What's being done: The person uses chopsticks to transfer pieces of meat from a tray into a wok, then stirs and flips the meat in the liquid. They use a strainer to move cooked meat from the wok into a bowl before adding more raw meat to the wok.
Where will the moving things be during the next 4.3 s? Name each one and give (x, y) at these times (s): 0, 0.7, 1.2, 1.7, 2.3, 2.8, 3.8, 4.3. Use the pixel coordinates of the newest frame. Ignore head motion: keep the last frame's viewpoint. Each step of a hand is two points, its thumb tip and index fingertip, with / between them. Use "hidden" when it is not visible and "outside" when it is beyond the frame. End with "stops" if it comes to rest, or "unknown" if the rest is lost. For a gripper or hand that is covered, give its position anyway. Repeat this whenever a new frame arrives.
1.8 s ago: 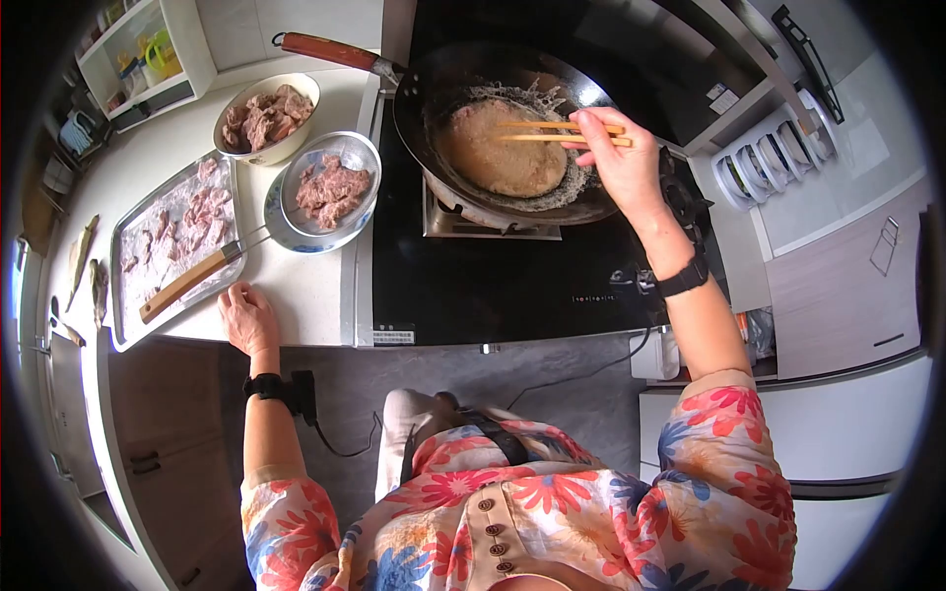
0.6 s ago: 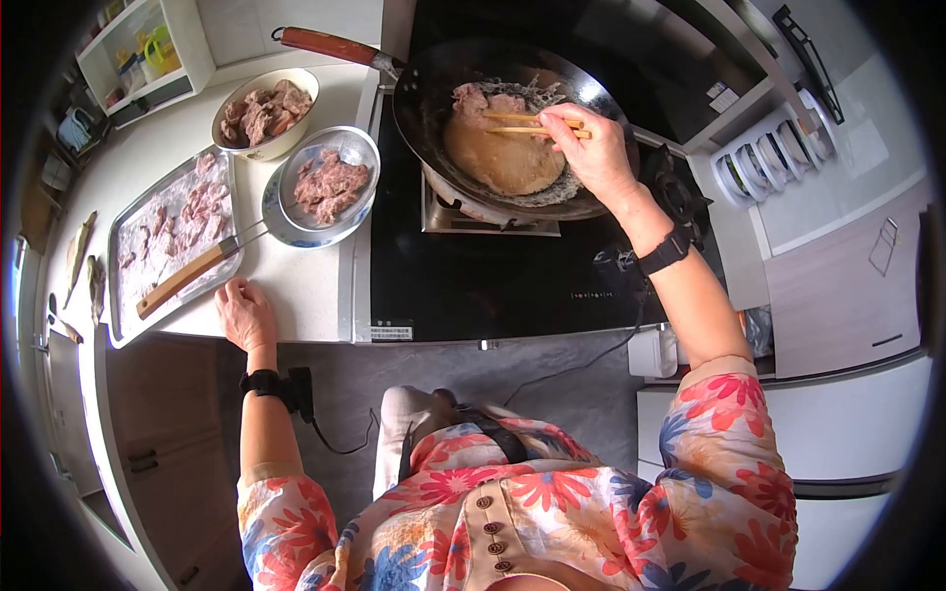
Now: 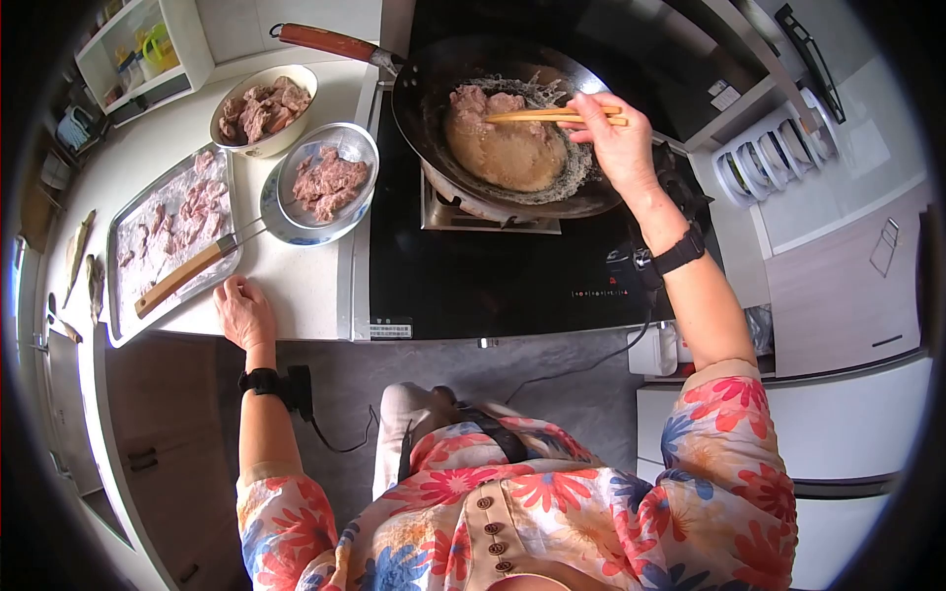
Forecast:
pair of wooden chopsticks: (553, 115) (559, 125) (583, 124) (544, 118) (554, 96) (582, 120) (580, 103) (564, 110)
small pink meat piece: hidden hidden hidden (476, 105) (473, 101) (505, 109) hidden hidden
right hand: (578, 99)/(570, 104) (599, 99)/(587, 109) (624, 103)/(614, 111) (557, 112)/(549, 107) (597, 76)/(586, 85) (626, 104)/(616, 109) (633, 85)/(620, 92) (610, 93)/(604, 100)

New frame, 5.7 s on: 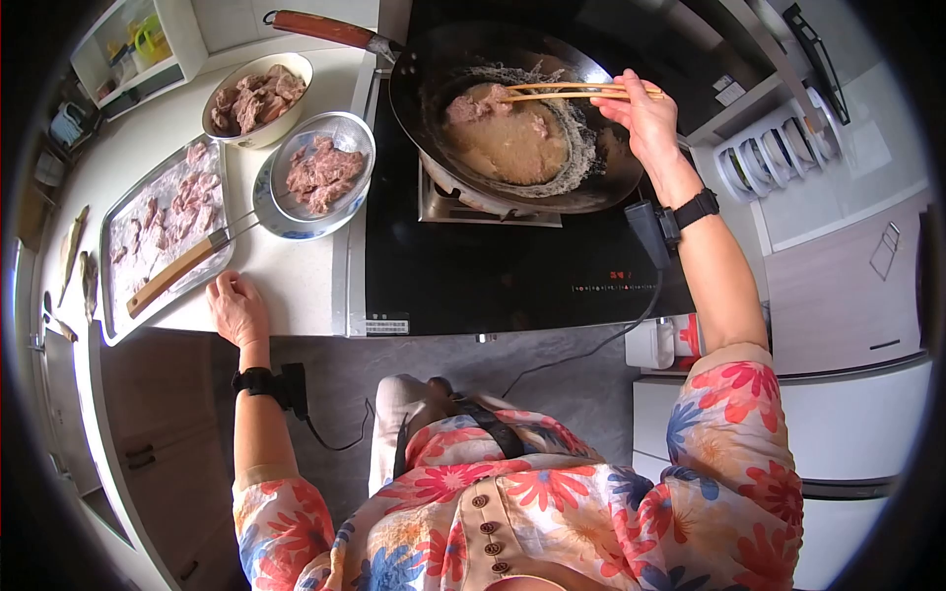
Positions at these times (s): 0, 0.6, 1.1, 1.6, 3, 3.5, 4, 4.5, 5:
pair of wooden chopsticks: (579, 90) (579, 94) (574, 85) (594, 104) (584, 100) (552, 103) (615, 139) (639, 198) (620, 213)
right hand: (626, 72)/(618, 81) (609, 76)/(598, 75) (608, 67)/(597, 73) (641, 86)/(631, 91) (621, 86)/(608, 87) (584, 84)/(572, 82) (652, 121)/(638, 124) (668, 194)/(655, 195) (647, 216)/(637, 215)

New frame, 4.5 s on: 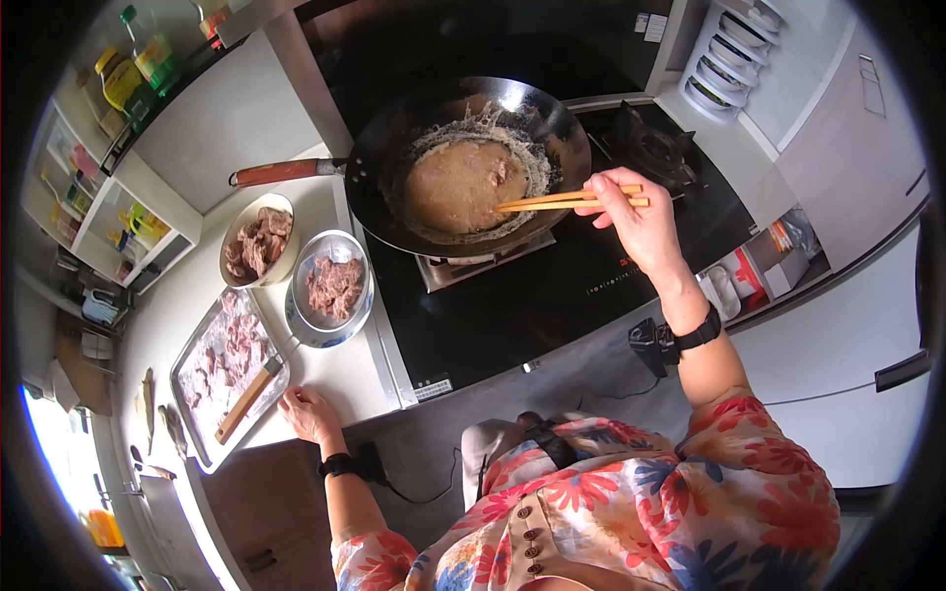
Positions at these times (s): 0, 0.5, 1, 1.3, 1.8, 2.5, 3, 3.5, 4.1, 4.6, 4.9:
pair of wooden chopsticks: (571, 199) (559, 222) (554, 213) (493, 205) (462, 258) (490, 262) (487, 259) (485, 258) (500, 254) (478, 247) (477, 245)
mesh strainer with wooden handle: (331, 281) (331, 281) (331, 281) (331, 281) (331, 281) (305, 282) (270, 279) (187, 241) (206, 216) (201, 218) (169, 234)
heap of cooked meat slices: (334, 287) (334, 287) (334, 287) (334, 287) (334, 287) (317, 286) (289, 279) (203, 243) (223, 226) (259, 245) (259, 245)
left hand: (303, 393)/(300, 390) (302, 392)/(300, 391) (305, 393)/(304, 390) (304, 400)/(304, 396) (296, 405)/(295, 399) (243, 423)/(252, 404) (242, 441)/(254, 413) (189, 384)/(192, 361) (210, 364)/(202, 332) (217, 371)/(202, 340) (196, 390)/(192, 362)
right hand: (593, 182)/(587, 187) (583, 213)/(578, 215) (592, 206)/(582, 207) (527, 196)/(526, 193) (476, 257)/(494, 250) (533, 274)/(533, 263) (524, 268)/(525, 257) (522, 270)/(523, 259) (540, 269)/(539, 260) (515, 257)/(517, 248) (511, 254)/(513, 244)

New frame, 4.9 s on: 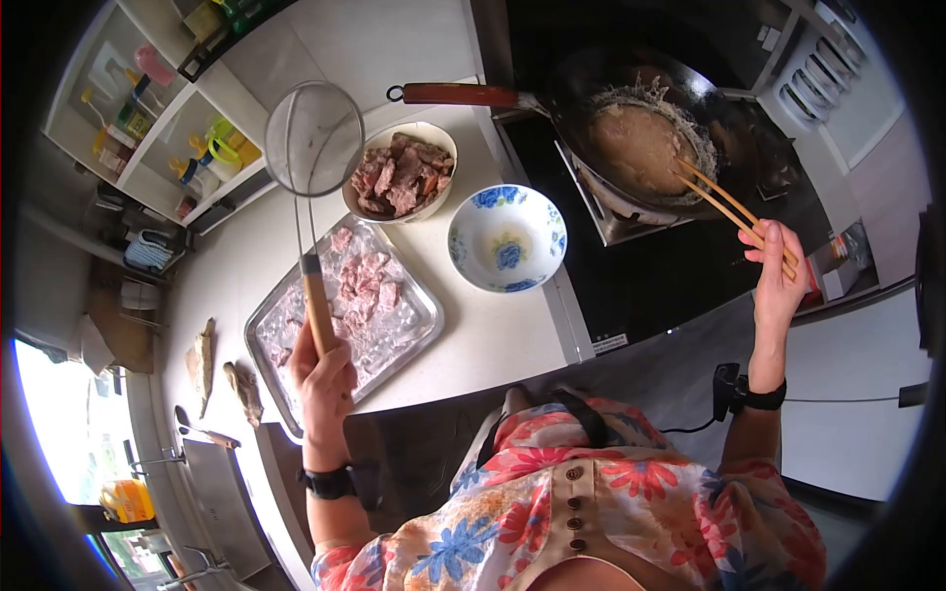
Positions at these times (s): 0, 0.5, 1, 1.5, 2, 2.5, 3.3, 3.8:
pair of wooden chopsticks: (736, 213) (728, 202) (701, 180) (549, 190) (556, 220) (519, 194) (414, 145) (397, 173)
mesh strainer with wooden handle: (315, 139) (493, 206) (489, 229) (482, 228) (479, 228) (475, 228) stops
left hand: (343, 351)/(331, 313) (416, 408)/(432, 369) (407, 394)/(431, 375) (400, 389)/(425, 376) stops
right hand: (773, 227)/(762, 218) (771, 216)/(758, 208) (745, 187)/(735, 179) (579, 166)/(576, 173) (584, 194)/(583, 200) (555, 168)/(550, 178) (424, 133)/(429, 132) (407, 150)/(413, 155)

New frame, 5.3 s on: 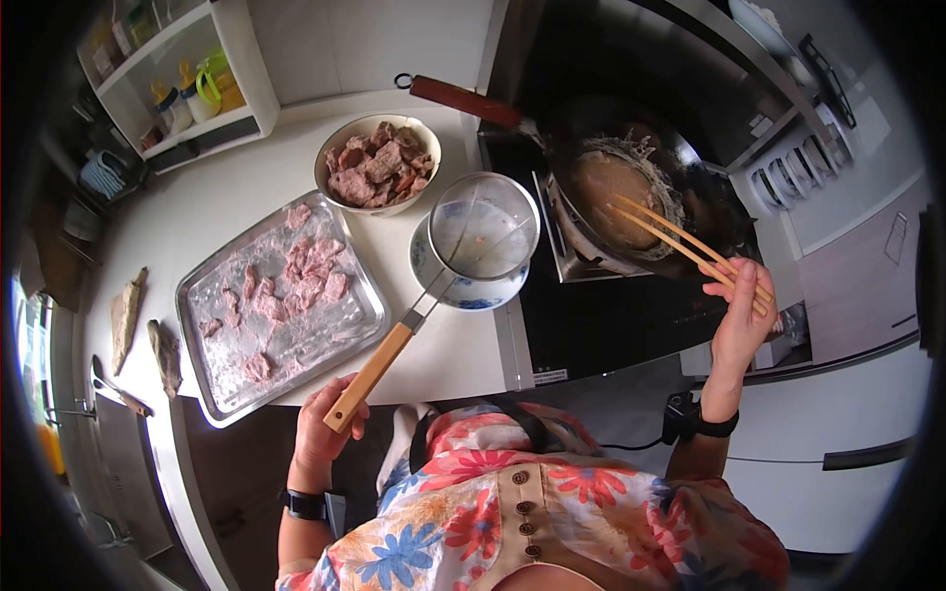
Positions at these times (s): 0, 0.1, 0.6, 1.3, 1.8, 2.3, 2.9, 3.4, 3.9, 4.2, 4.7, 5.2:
pair of wooden chopsticks: (689, 248) (705, 252) (730, 272) (732, 250) (710, 222) (722, 212) (720, 210) (696, 213) (708, 232) (702, 223) (720, 215) (740, 247)
pink meat slice: hidden hidden hidden hidden hidden hidden hidden hidden hidden (664, 204) (668, 192) (685, 232)
left hand: (336, 381)/(362, 383) (341, 388)/(361, 383) (422, 364)/(421, 358) (412, 361)/(410, 352) stops
right hand: (750, 263)/(731, 259) (759, 266)/(741, 262) (764, 278)/(751, 274) (752, 252)/(744, 246) (738, 217)/(725, 218) (755, 208)/(741, 209) (741, 206)/(730, 204) (711, 207)/(702, 200) (728, 224)/(718, 221) (726, 219)/(713, 217) (752, 214)/(739, 213) (775, 247)/(764, 246)

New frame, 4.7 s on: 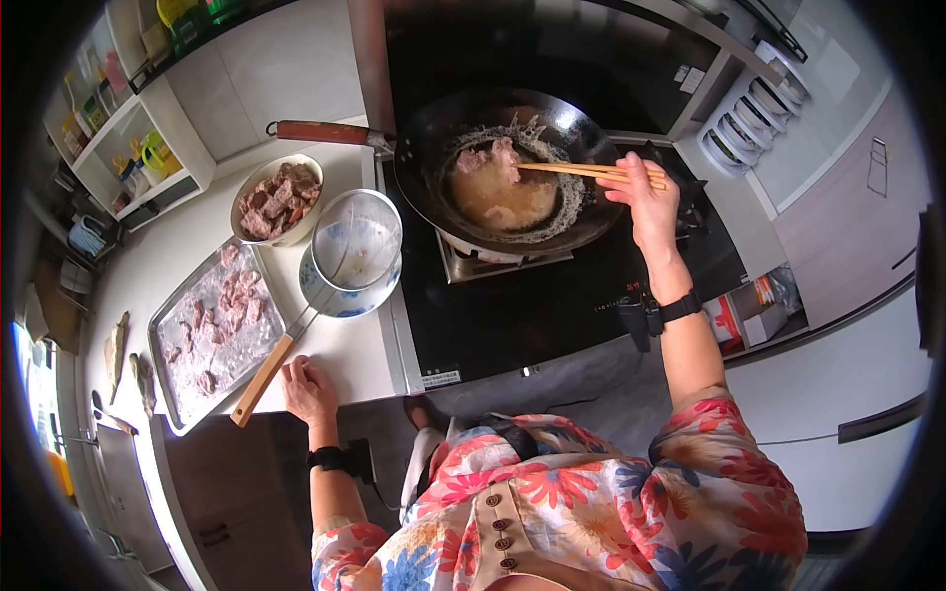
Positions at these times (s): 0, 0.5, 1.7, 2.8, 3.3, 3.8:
pair of wooden chopsticks: (590, 171) (634, 203) (530, 178) (530, 160) (543, 125) (560, 122)
pink meat slice: (507, 161) (544, 200) hidden hidden hidden hidden
small pink meat piece: hidden hidden hidden (476, 157) (488, 129) (492, 152)
right hand: (631, 157)/(620, 163) (679, 191)/(670, 195) (545, 160)/(537, 161) (535, 153)/(528, 146) (570, 110)/(565, 115) (590, 101)/(586, 105)

